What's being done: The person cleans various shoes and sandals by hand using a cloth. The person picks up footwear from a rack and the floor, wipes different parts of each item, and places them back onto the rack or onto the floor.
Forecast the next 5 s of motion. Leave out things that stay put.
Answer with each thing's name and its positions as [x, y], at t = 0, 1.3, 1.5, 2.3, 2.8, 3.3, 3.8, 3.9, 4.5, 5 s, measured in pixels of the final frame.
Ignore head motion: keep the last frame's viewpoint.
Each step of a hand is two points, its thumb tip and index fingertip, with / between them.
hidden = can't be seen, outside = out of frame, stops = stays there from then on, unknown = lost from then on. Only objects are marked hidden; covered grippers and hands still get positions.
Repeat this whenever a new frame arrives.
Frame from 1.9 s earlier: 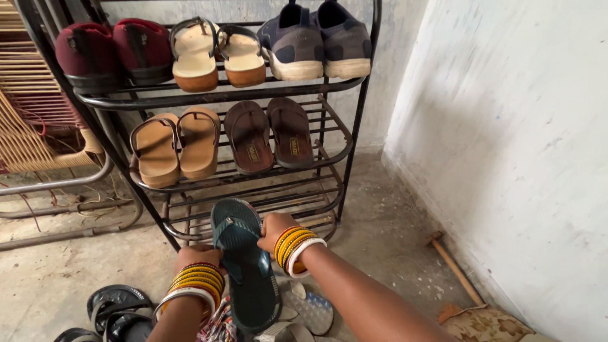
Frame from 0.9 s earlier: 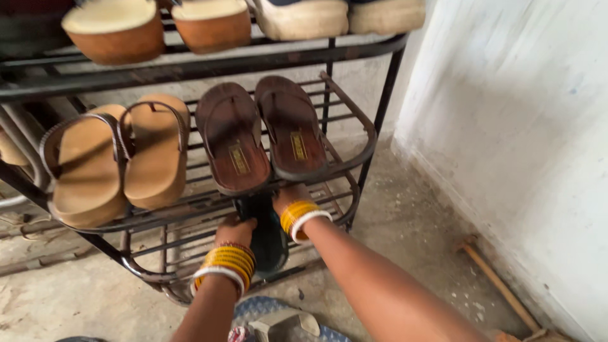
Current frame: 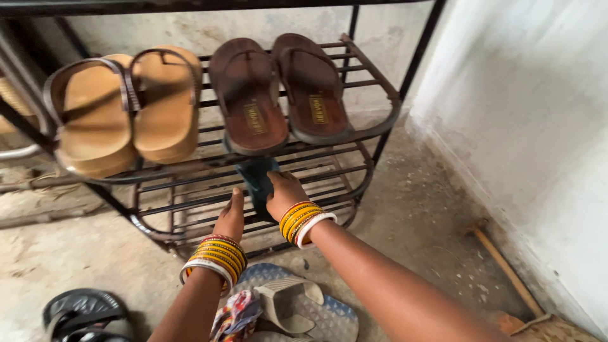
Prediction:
dark teal flip-flop: [257, 181] [231, 185] stops
dark teal flip-flop: hidden outside outside outside outside outside [88, 326] [89, 323] [92, 341] [146, 296]
multicolored patterned cloth: [237, 315] [237, 315] [237, 315] [237, 315] [237, 315] [237, 315] [237, 315] [237, 315] [211, 316] [212, 129]
left hand: [236, 188]/[237, 196] outside outside outside outside [59, 333]/[48, 316] [82, 288]/[125, 281] [73, 293]/[109, 289] [126, 298]/[135, 285] [179, 225]/[195, 238]
right hand: [271, 193]/[269, 173] outside outside outside outside [107, 307]/[120, 305] [132, 301]/[150, 287] [146, 321]/[162, 296] [233, 305]/[234, 290] [256, 144]/[249, 124]

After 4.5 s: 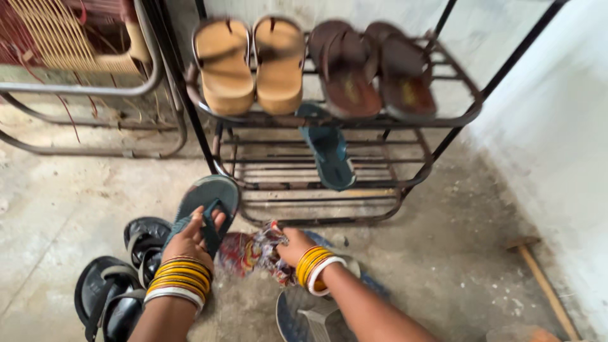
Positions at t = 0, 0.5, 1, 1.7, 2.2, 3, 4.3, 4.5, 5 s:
dark teal flip-flop: [198, 233] [249, 203] [302, 249] [267, 195] [235, 246] [271, 245] [317, 274] [336, 247] [378, 266]
multicolored patterned cloth: [257, 253] [323, 66] [331, 78] [308, 166] [293, 110] [289, 142] [341, 219] [338, 207] [359, 203]
left hand: [196, 216]/[201, 209] [252, 160]/[262, 176] [231, 173]/[278, 180] [259, 146]/[269, 142] [298, 204]/[291, 194] [254, 164]/[270, 162] [232, 166]/[290, 162] [261, 161]/[316, 162] [323, 178]/[301, 156]
right hand: [279, 246]/[280, 234] [370, 84]/[365, 64] [387, 127]/[383, 76] [332, 162]/[339, 161] [355, 159]/[330, 139] [343, 160]/[326, 140] [336, 214]/[330, 188] [327, 204]/[338, 190] [345, 196]/[357, 186]

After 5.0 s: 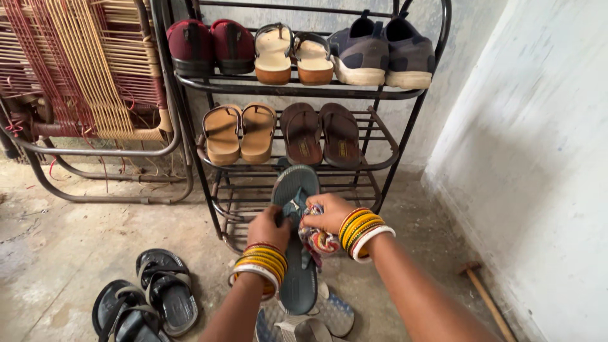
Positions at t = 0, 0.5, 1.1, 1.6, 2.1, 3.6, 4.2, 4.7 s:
dark teal flip-flop: [295, 239] [273, 239] [273, 242] [303, 258] [296, 241] [268, 242] [258, 239] [261, 238]
multicolored patterned cloth: [317, 235] [329, 272] [301, 225] [288, 196] [304, 192] [309, 246] [287, 212] [274, 211]
left hand: [291, 217]/[280, 205] [260, 219]/[253, 223] [277, 215]/[273, 229] [289, 205]/[296, 227] [271, 211]/[276, 211] [237, 203]/[261, 220] [215, 200]/[242, 218] [224, 194]/[250, 211]
right hand: [301, 225]/[310, 221] [336, 254]/[328, 251] [322, 220]/[301, 207] [286, 210]/[299, 184] [319, 201]/[312, 187] [306, 244]/[303, 234] [304, 214]/[288, 199] [292, 216]/[276, 205]

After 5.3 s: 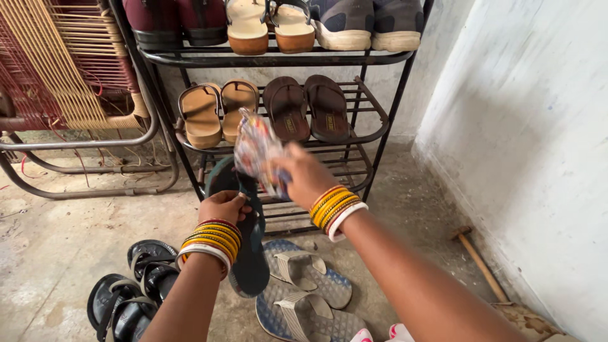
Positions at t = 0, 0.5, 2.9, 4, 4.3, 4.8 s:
dark teal flip-flop: [242, 226] [241, 232] [193, 243] [209, 241] [221, 203] [239, 228]
multicolored patterned cloth: [260, 154] [271, 176] [270, 185] [254, 167] [267, 147] [261, 154]
left hand: [244, 191]/[245, 194] [256, 200]/[256, 197] [220, 194]/[246, 191] [246, 207]/[247, 209] [247, 225]/[245, 215] [246, 222]/[254, 223]
right hand: [289, 178]/[270, 165] [291, 195]/[280, 180] [283, 194]/[280, 166] [277, 184]/[267, 169] [276, 169]/[264, 149] [288, 176]/[272, 159]

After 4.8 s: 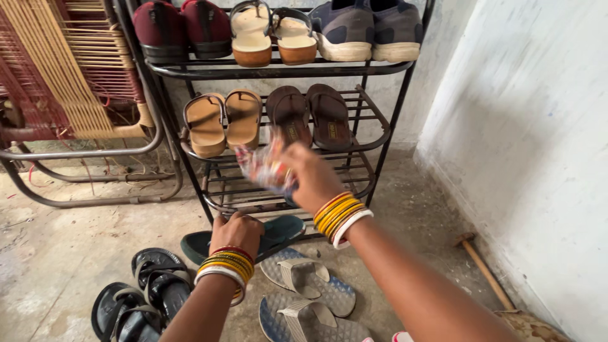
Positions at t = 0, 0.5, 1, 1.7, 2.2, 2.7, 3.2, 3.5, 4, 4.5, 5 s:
dark teal flip-flop: [244, 239] [245, 234] [243, 235] [243, 233] [234, 237] [246, 231] [270, 227] [279, 214] [270, 211] [241, 246] [237, 243]
multicolored patterned cloth: [266, 166] [265, 205] [268, 211] [309, 213] [283, 204] [296, 244] [290, 253] [287, 244] [277, 243] [263, 228] [290, 268]
left hand: [251, 233]/[259, 234] [254, 228]/[261, 228] [249, 228]/[262, 227] [240, 234]/[252, 233] [233, 233]/[242, 217] [250, 233]/[258, 232] [258, 227]/[263, 224] [253, 218]/[259, 215] [235, 187]/[261, 198] [203, 196]/[235, 204] [197, 202]/[231, 209]
right hand: [293, 188]/[277, 172] [287, 208]/[276, 200] [283, 214]/[272, 207] [308, 212]/[306, 205] [290, 207]/[285, 196] [279, 227]/[273, 212] [294, 226]/[276, 213] [287, 217]/[277, 211] [286, 222]/[272, 213] [272, 218]/[263, 214] [288, 241]/[276, 241]

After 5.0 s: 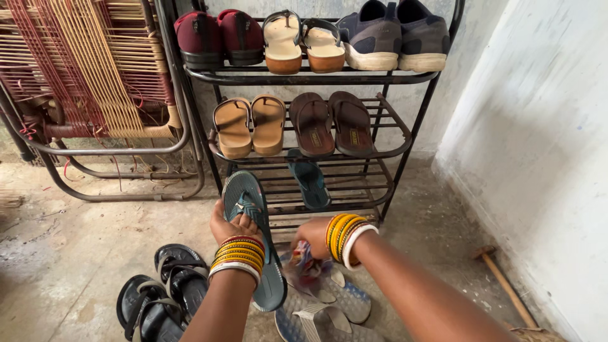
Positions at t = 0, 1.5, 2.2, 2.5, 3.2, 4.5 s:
dark teal flip-flop: [255, 240] [217, 203] [228, 249] [269, 254] [273, 229] [272, 226]
multicolored patterned cloth: [307, 267] [291, 172] [295, 217] [269, 190] [283, 174] [277, 215]
left hand: [218, 199]/[249, 207] [262, 221]/[260, 221] [259, 217]/[253, 221] [238, 214]/[257, 222] [227, 209]/[262, 210] [234, 202]/[272, 200]
right hand: [305, 240]/[294, 239] [311, 183]/[291, 164] [310, 214]/[292, 208] [288, 199]/[280, 183] [301, 189]/[288, 168] [279, 219]/[277, 200]

